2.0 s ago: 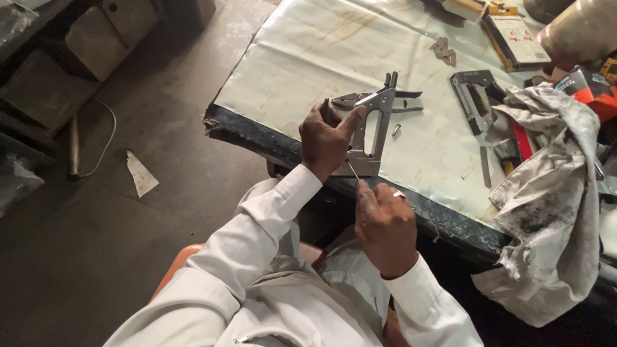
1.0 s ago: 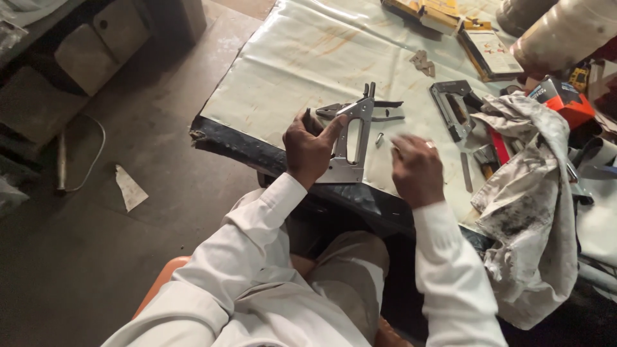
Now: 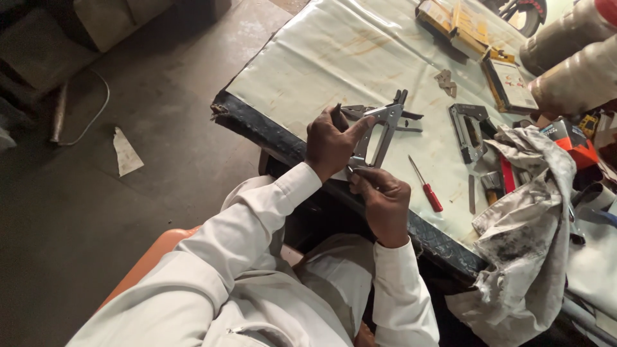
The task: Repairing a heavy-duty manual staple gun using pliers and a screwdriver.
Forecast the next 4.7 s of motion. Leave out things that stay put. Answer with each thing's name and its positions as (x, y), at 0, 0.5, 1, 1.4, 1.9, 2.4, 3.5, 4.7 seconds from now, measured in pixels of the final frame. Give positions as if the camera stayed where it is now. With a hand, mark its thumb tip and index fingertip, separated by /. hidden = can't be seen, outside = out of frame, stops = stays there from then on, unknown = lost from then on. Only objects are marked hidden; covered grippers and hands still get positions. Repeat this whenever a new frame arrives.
silver staple gun: (374, 140) (375, 137) (374, 136) (375, 137) (376, 137) (379, 138) (383, 154) (353, 195)
left hand: (371, 120)/(349, 126) (371, 119)/(349, 123) (372, 120)/(350, 124) (372, 121)/(354, 119) (371, 119)/(354, 117) (374, 120)/(349, 129) (360, 122)/(343, 137) (328, 157)/(332, 151)
right hand: (356, 178)/(354, 172) (352, 168)/(347, 163) (351, 170)/(366, 160) (349, 170)/(382, 147) (352, 175)/(365, 151) (349, 170)/(366, 153) (339, 173)/(373, 158) (358, 198)/(386, 191)

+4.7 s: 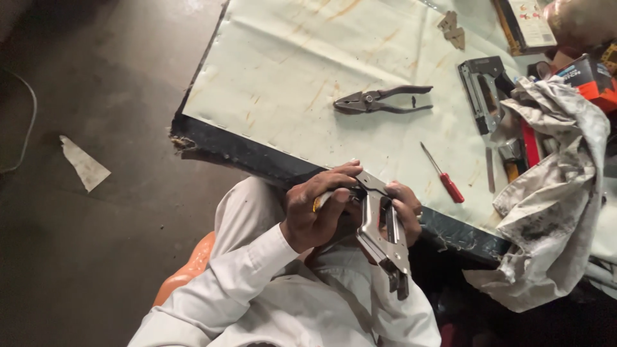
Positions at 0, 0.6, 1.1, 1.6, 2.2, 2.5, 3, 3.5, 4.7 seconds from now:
silver staple gun: (379, 222) (420, 220) (429, 212) (404, 173) (390, 164) (370, 153) (363, 145) (358, 145) (353, 152)
left hand: (345, 187)/(349, 177) (383, 204)/(390, 176) (374, 207)/(389, 195) (354, 204)/(367, 182) (361, 248)/(368, 213) (363, 203)/(354, 188) (346, 185)/(346, 181) (350, 169)/(346, 169) (310, 149)/(314, 148)
right hand: (382, 213)/(414, 204) (378, 207)/(429, 199) (383, 212)/(459, 176) (368, 200)/(369, 181) (361, 197)/(364, 175) (361, 191)/(364, 179) (358, 188)/(362, 179) (347, 197)/(345, 188) (344, 203)/(354, 207)

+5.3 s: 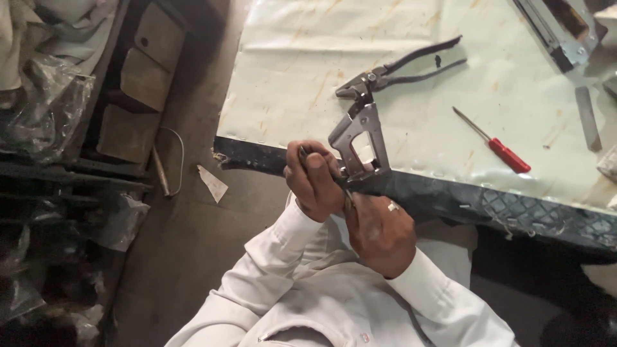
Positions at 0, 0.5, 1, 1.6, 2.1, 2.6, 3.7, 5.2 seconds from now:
silver staple gun: (360, 147) (351, 137) (349, 136) (346, 130) (342, 123) (338, 126) (322, 130) (318, 126)
red-handled screwdriver: (493, 142) (493, 142) (493, 142) (493, 142) (493, 142) (493, 142) (493, 142) (510, 138)
small metal pin: hidden hidden (404, 137) (375, 121) stops
left hand: (312, 149)/(321, 147) (303, 122)/(317, 131) (314, 119)/(319, 128) (303, 118)/(309, 127) (299, 122)/(306, 123) (291, 117)/(296, 122) (264, 119)/(275, 124) (266, 113)/(279, 124)
right hand: (350, 202)/(354, 191) (364, 197)/(370, 185) (403, 148)/(413, 131) (329, 195)/(377, 135) (330, 189)/(372, 128) (338, 197)/(373, 131) (368, 113)/(361, 105) (507, 153)/(518, 154)

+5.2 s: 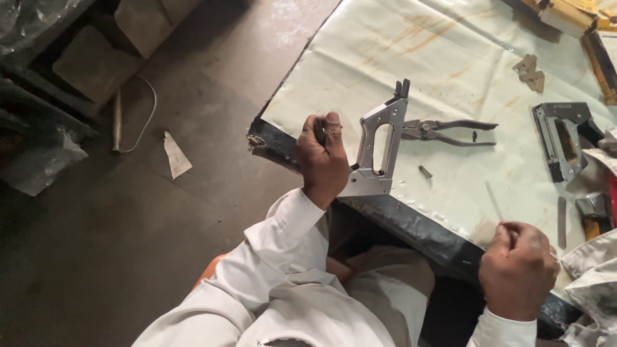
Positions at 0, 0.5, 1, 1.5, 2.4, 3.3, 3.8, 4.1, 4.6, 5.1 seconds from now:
silver staple gun: (377, 148) (379, 149) (379, 146) (376, 131) (376, 136) (381, 146) stops
red-handled screwdriver: (501, 220) (383, 213) (375, 189) hidden hidden (373, 192) (372, 192) (371, 191) (363, 220) (381, 214)
left hand: (336, 115)/(336, 129) (335, 113)/(336, 126) (336, 114)/(337, 129) (337, 114)/(336, 127) (342, 119)/(340, 127) (346, 122)/(343, 126) stops
right hand: (502, 231)/(509, 235) (385, 221)/(388, 209) (373, 191)/(378, 184) (351, 165)/(372, 182) (351, 182)/(366, 181) (366, 203)/(375, 207) (381, 182)/(393, 210) (366, 203)/(387, 217) (359, 242)/(369, 224) (377, 226)/(384, 218)

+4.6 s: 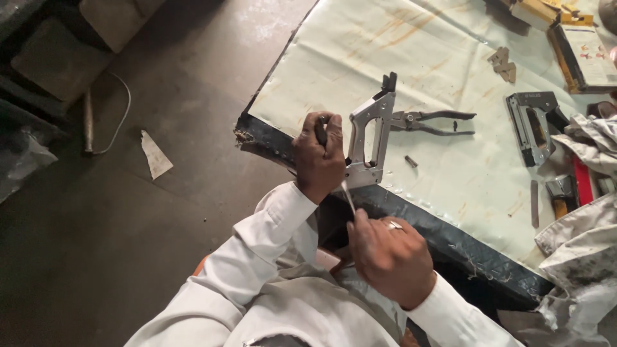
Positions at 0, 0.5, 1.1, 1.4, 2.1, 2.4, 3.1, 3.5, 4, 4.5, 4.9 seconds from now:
silver staple gun: (368, 138) (368, 139) (371, 132) (367, 137) (370, 140) (370, 137) (363, 132) (363, 133) (362, 133) stops
red-handled screwdriver: (353, 209) (370, 202) hidden hidden (483, 171) (467, 174) stops
small metal pin: (411, 161) (411, 161) (411, 161) (411, 161) (411, 161) (413, 157) hidden hidden (347, 171) (343, 174) (341, 175)
left hand: (338, 118)/(333, 120) (335, 118)/(333, 122) (334, 118)/(329, 121) (331, 118)/(328, 121) (333, 116)/(329, 121) (330, 113)/(329, 121) (327, 110)/(324, 117) (323, 110)/(322, 121) (322, 110)/(321, 119) (322, 112)/(320, 121) (321, 115)/(318, 122)
right hand: (352, 227)/(360, 210) (369, 211)/(375, 203) (365, 166)/(386, 174) (364, 169)/(378, 182) (417, 176)/(423, 166) (416, 165)/(418, 160) (367, 142)/(367, 147) (391, 152)/(387, 142) (355, 183)/(354, 174) (346, 180)/(346, 166) (341, 183)/(350, 140)

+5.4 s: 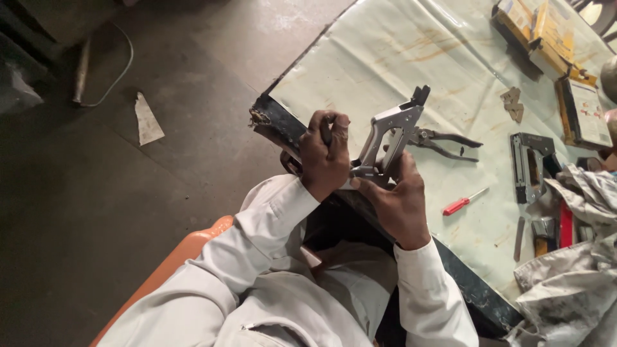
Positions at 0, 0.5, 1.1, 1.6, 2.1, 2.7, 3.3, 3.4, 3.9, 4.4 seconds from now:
silver staple gun: (386, 143) (386, 179) (391, 179) (391, 220) (385, 219) (381, 225) (395, 220) (394, 220) (397, 235) (394, 222)
left hand: (344, 116)/(341, 120) (343, 154)/(344, 148) (345, 165)/(339, 147) (361, 187)/(363, 163) (393, 181)/(396, 164) (404, 210)/(402, 208) (413, 205)/(412, 202) (412, 208)/(412, 201) (389, 227)/(396, 216) (358, 187)/(372, 182)
right hand: (355, 181)/(379, 163) (350, 191)/(384, 172) (353, 187)/(385, 174) (386, 205)/(420, 201) (418, 234)/(439, 199) (411, 214)/(396, 202) (419, 211)/(428, 187) (418, 212)/(424, 191) (466, 219)/(429, 195) (492, 218)/(444, 193)

